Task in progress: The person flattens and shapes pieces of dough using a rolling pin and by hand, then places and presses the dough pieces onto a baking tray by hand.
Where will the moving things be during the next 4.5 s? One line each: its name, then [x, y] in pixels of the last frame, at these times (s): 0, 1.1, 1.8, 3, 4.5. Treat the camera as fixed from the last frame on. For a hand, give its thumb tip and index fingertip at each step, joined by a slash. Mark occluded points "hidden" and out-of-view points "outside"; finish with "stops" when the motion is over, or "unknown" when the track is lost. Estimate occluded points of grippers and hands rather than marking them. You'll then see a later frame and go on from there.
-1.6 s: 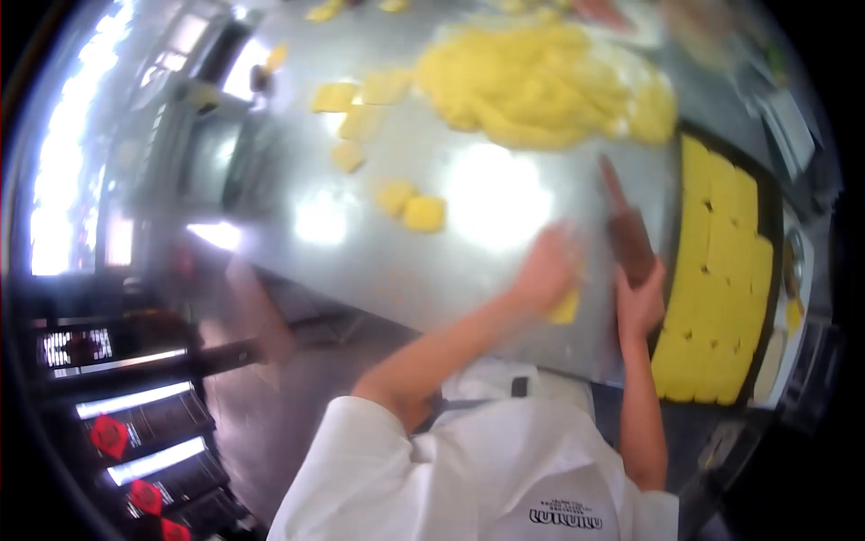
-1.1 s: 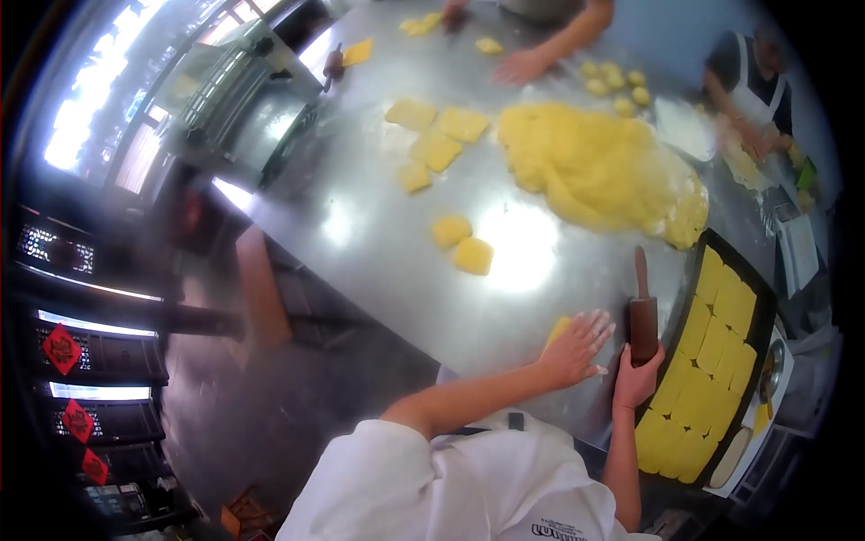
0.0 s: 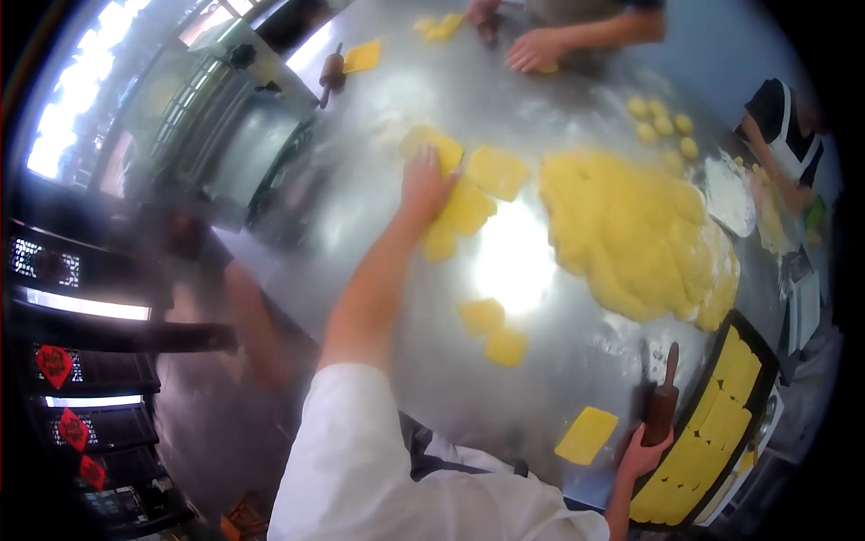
wooden rolling pin: [660, 413] [657, 411] [621, 437] [631, 431] [595, 432]
left hand: [454, 171]/[431, 147] [581, 438]/[604, 401] [577, 431]/[583, 407] [581, 415]/[585, 385] [581, 406]/[569, 405]
right hand: [646, 426]/[672, 424] [644, 422]/[671, 423] [618, 461]/[644, 430] [634, 453]/[639, 438] [606, 462]/[628, 433]

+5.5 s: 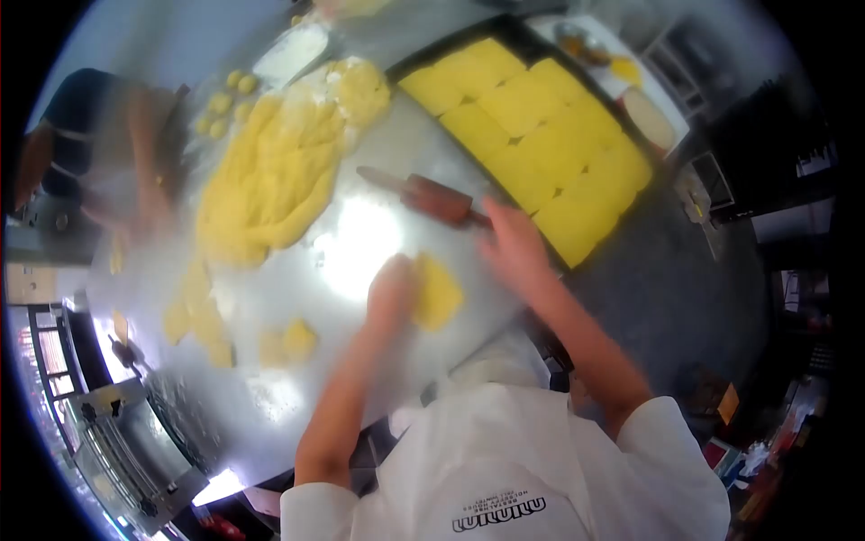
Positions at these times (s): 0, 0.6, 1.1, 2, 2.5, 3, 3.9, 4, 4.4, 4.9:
wooden rolling pin: [438, 202] [454, 175] [468, 154] stops
flat yellow dough sheet: [432, 291] [500, 169] [538, 44] [531, 40] [532, 38] stops
left hand: [417, 276]/[407, 268] [481, 150]/[474, 139] [524, 30]/[520, 30] [511, 29]/[505, 27] [509, 30]/[507, 20] [531, 57]/[511, 35] [535, 56]/[514, 35] [535, 58]/[514, 35] [536, 56]/[514, 35] [551, 87]/[542, 61]
right hand: [481, 242]/[486, 198] [509, 195]/[500, 194] [546, 58]/[546, 64] [551, 55]/[554, 48] [537, 64]/[543, 50] [521, 30]/[508, 25] [533, 36]/[523, 28] [533, 37]/[522, 28] stops

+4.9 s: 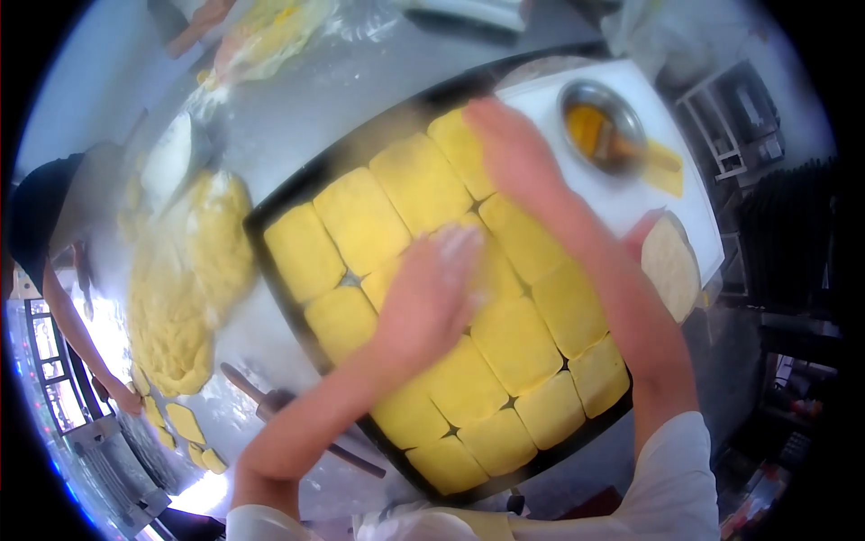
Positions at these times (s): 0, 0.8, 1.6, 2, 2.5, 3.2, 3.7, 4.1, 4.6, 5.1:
left hand: [479, 297]/[478, 237] [492, 433]/[492, 393] [493, 435]/[492, 398] [478, 395]/[478, 353] [434, 223]/[413, 172] [457, 198]/[426, 150] [436, 197]/[414, 157] [465, 286]/[454, 235] [486, 439]/[485, 395] [447, 475]/[444, 448]
right hand: [488, 148]/[475, 115] [440, 172]/[442, 131] [433, 120]/[427, 124] [436, 122]/[429, 122] [423, 135]/[422, 130] [447, 125]/[431, 116] [462, 146]/[438, 119] [466, 148]/[441, 124] [422, 195]/[421, 141] [413, 266]/[405, 213]

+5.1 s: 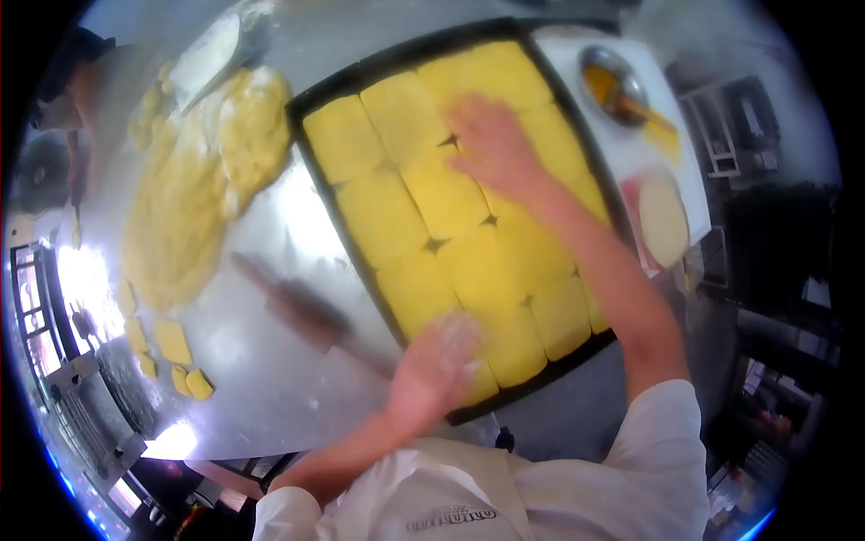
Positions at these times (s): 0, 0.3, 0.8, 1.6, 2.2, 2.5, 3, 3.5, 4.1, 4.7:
left hand: [473, 364]/[477, 326] [443, 389]/[443, 357] [447, 399]/[445, 363] [453, 344]/[437, 310] [481, 220]/[447, 170] [487, 213]/[447, 158] [498, 226]/[464, 173] [503, 234]/[477, 178] [552, 234]/[534, 179] [556, 229]/[544, 182]
right hand: [451, 156]/[450, 110] [485, 174]/[494, 133] [421, 260]/[424, 216] [430, 254]/[422, 199] [519, 302]/[522, 270] [533, 349]/[538, 325] [530, 375]/[534, 357] [514, 375]/[515, 358] [522, 368]/[522, 353] [596, 312]/[595, 298]

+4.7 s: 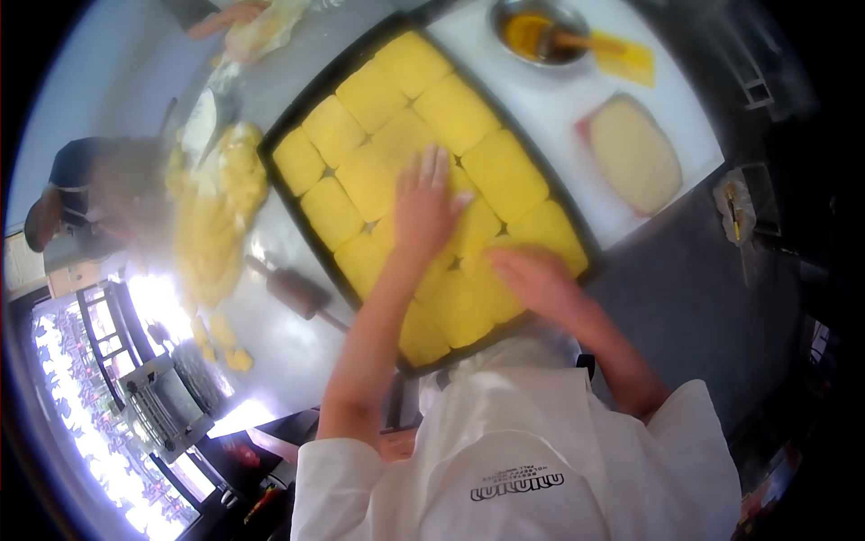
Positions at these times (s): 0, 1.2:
left hand: [465, 193]/[439, 152] [431, 254]/[396, 220]
right hand: [499, 270]/[492, 255] [455, 193]/[442, 167]

